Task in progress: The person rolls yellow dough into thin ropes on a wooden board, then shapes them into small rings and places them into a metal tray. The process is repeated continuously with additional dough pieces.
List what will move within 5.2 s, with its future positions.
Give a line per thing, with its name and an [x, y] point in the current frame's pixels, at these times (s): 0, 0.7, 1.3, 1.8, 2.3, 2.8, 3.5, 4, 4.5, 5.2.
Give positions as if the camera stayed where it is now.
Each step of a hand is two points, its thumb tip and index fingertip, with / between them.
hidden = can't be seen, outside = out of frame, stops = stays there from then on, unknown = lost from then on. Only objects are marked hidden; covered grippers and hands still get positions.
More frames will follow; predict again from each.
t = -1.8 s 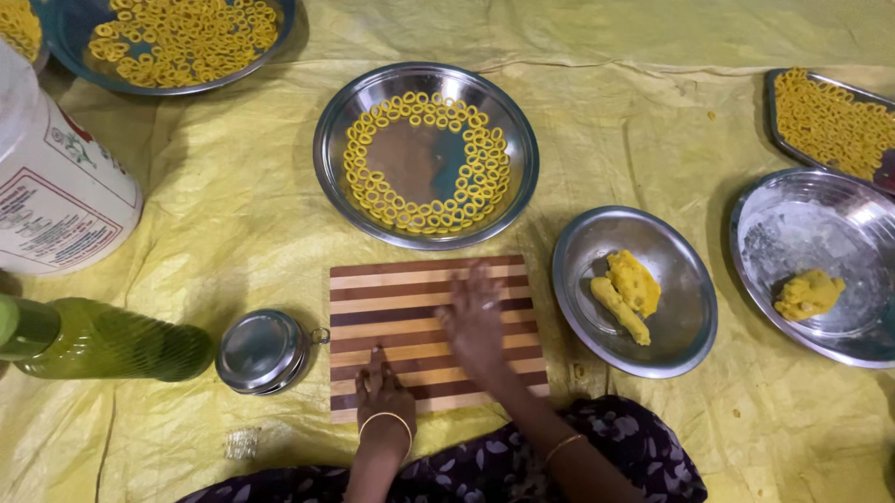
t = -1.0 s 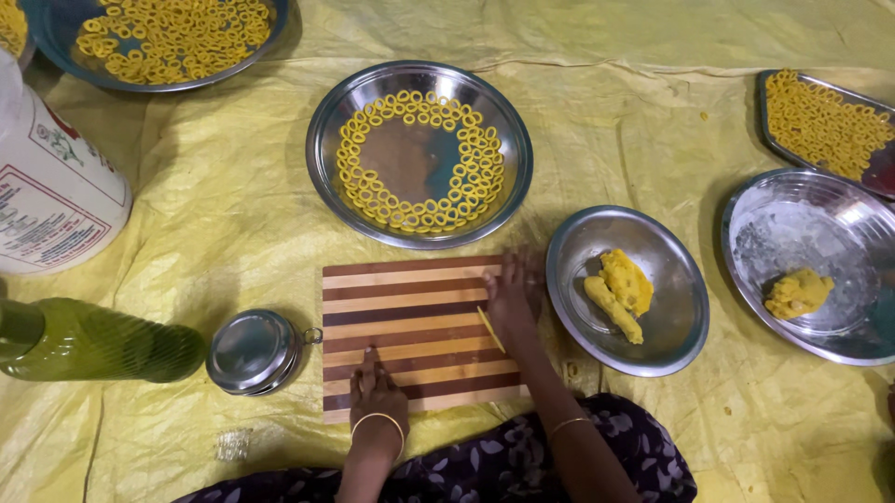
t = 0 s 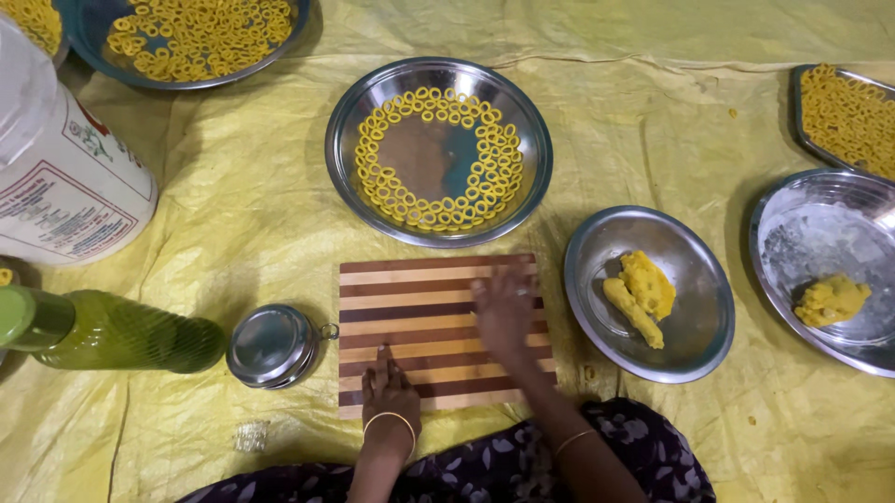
yellow dough rope shaped into a ring: [491, 326] [482, 317] hidden hidden hidden [474, 305] hidden hidden [459, 300] [440, 307]
right hand: [477, 283]/[500, 262] [490, 271]/[511, 244] [473, 279]/[493, 246] [444, 294]/[460, 262] [444, 295]/[461, 262] [476, 274]/[495, 247] [424, 323]/[436, 283] [449, 299]/[462, 261] [465, 274]/[486, 242] [446, 297]/[467, 263]

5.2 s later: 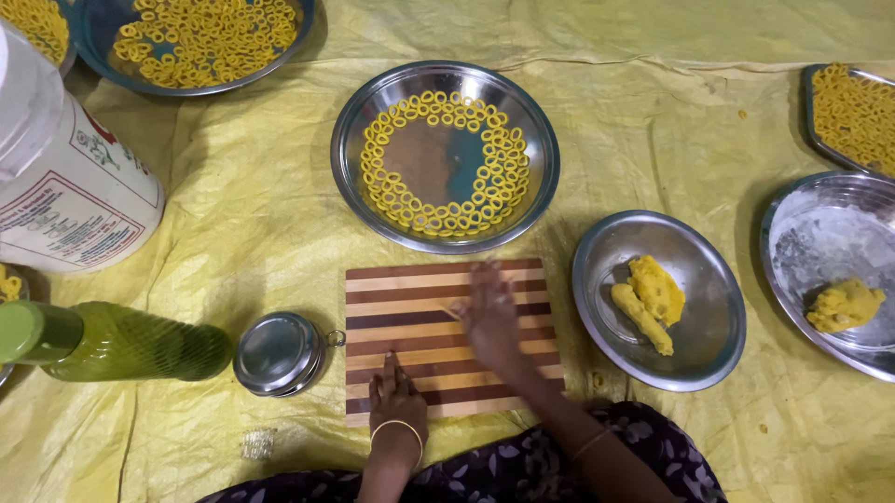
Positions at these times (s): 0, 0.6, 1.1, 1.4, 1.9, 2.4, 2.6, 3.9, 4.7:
yellow dough rope shaped into a ring: [453, 314] [490, 324] [480, 346] [470, 380] [482, 393] [473, 395] [480, 389] [465, 401] [468, 400]
left hand: [413, 414]/[404, 395] [410, 401]/[404, 384] [431, 415]/[439, 368] [438, 419]/[451, 373] [435, 425]/[460, 381] [435, 404]/[440, 381] [451, 414]/[469, 396] [451, 399]/[450, 389] [460, 413]/[465, 409]
right hand: [458, 305]/[479, 269] [513, 324]/[521, 316] [499, 365]/[499, 361] [495, 382]/[487, 378] [483, 404]/[479, 390] [495, 394]/[490, 386] [497, 392]/[491, 384] [478, 406]/[474, 394] [482, 402]/[480, 387]

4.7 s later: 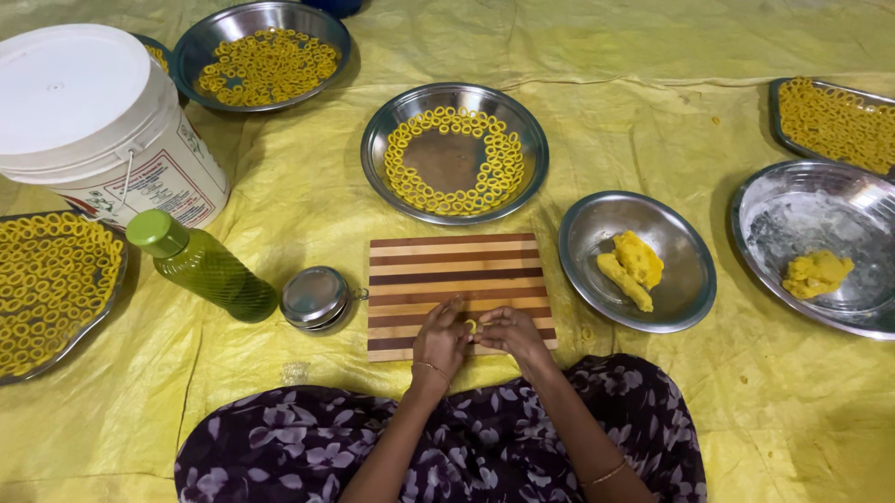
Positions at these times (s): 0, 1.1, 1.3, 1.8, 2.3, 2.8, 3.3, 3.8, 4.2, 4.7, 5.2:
yellow dough rope shaped into a ring: [471, 326] [462, 313] [456, 314] [454, 317] [452, 319] [457, 323] [457, 322] [455, 314] [456, 315] [456, 319] hidden
left hand: [465, 333]/[468, 330] [448, 311]/[457, 312] [459, 317]/[463, 312] [459, 324]/[458, 320] [456, 315]/[457, 324] [453, 316]/[458, 315] [456, 321]/[460, 321] [453, 324]/[457, 321] [451, 318]/[459, 318] [454, 319]/[462, 321] [456, 314]/[463, 328]
right hand: [483, 329]/[482, 320] [525, 303]/[519, 296] [513, 312]/[513, 303] [511, 311]/[519, 299] [510, 309]/[514, 302] [510, 308]/[514, 302] [505, 310]/[509, 304] stops

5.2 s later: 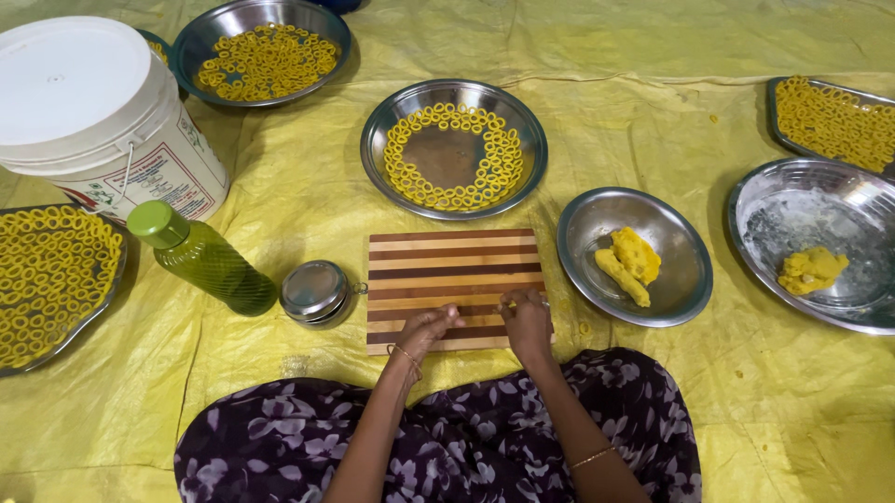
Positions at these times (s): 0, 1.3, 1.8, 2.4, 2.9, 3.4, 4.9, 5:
yellow dough rope shaped into a ring: hidden [474, 323] [474, 321] [463, 203] [410, 140] hidden hidden hidden
left hand: [455, 309]/[462, 323] [447, 304]/[450, 301] [412, 283]/[420, 283] [411, 283]/[414, 274] [412, 282]/[418, 280] [410, 277]/[415, 272] [416, 301]/[425, 302] [417, 303]/[424, 304]
right hand: [501, 307]/[505, 300] [474, 331]/[461, 314] [477, 316]/[470, 312] [471, 191]/[466, 191] [412, 131]/[410, 137] [392, 190]/[393, 187] [525, 357]/[524, 332] [533, 359]/[531, 332]

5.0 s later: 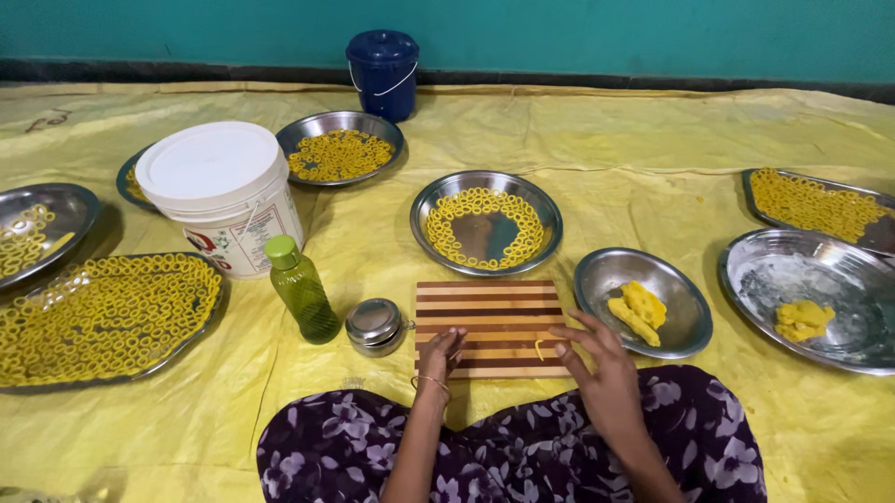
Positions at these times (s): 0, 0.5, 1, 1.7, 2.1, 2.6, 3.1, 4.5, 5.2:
left hand: [454, 328]/[459, 331] [454, 333]/[460, 334] [463, 333]/[470, 335] [455, 330]/[460, 336] [456, 326]/[461, 332] [453, 329]/[459, 332] [454, 325]/[461, 331] [460, 367]/[435, 327] [454, 362]/[435, 323]
right hand: [559, 347]/[556, 329] [580, 331]/[578, 318] [547, 334]/[548, 330] [660, 330]/[661, 328] [660, 305]/[665, 302] [539, 345]/[533, 340] [535, 349]/[535, 346] [471, 335]/[482, 308] [510, 293]/[528, 275]

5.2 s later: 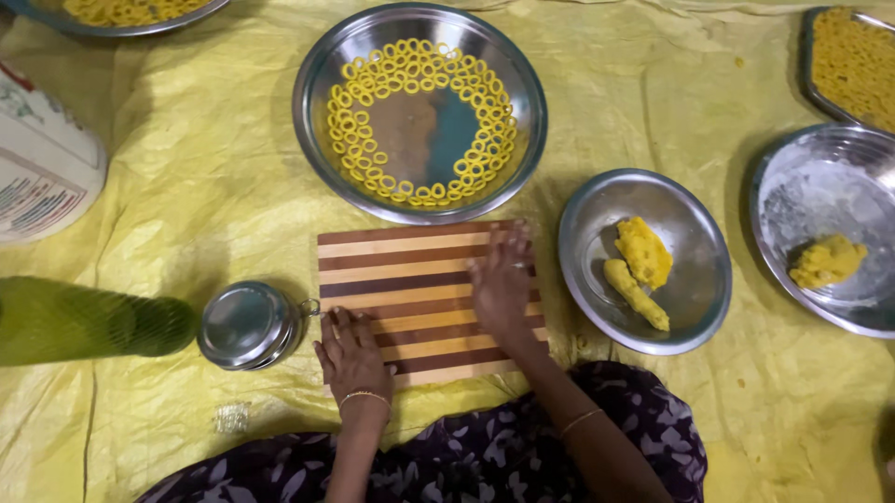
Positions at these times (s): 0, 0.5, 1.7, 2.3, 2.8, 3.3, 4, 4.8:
right hand: [469, 259]/[497, 227] [495, 244]/[518, 216] [414, 302]/[433, 258] [393, 344]/[407, 295] [468, 260]/[497, 223] [446, 277]/[473, 240] [393, 323]/[409, 276] [500, 226]/[512, 210]

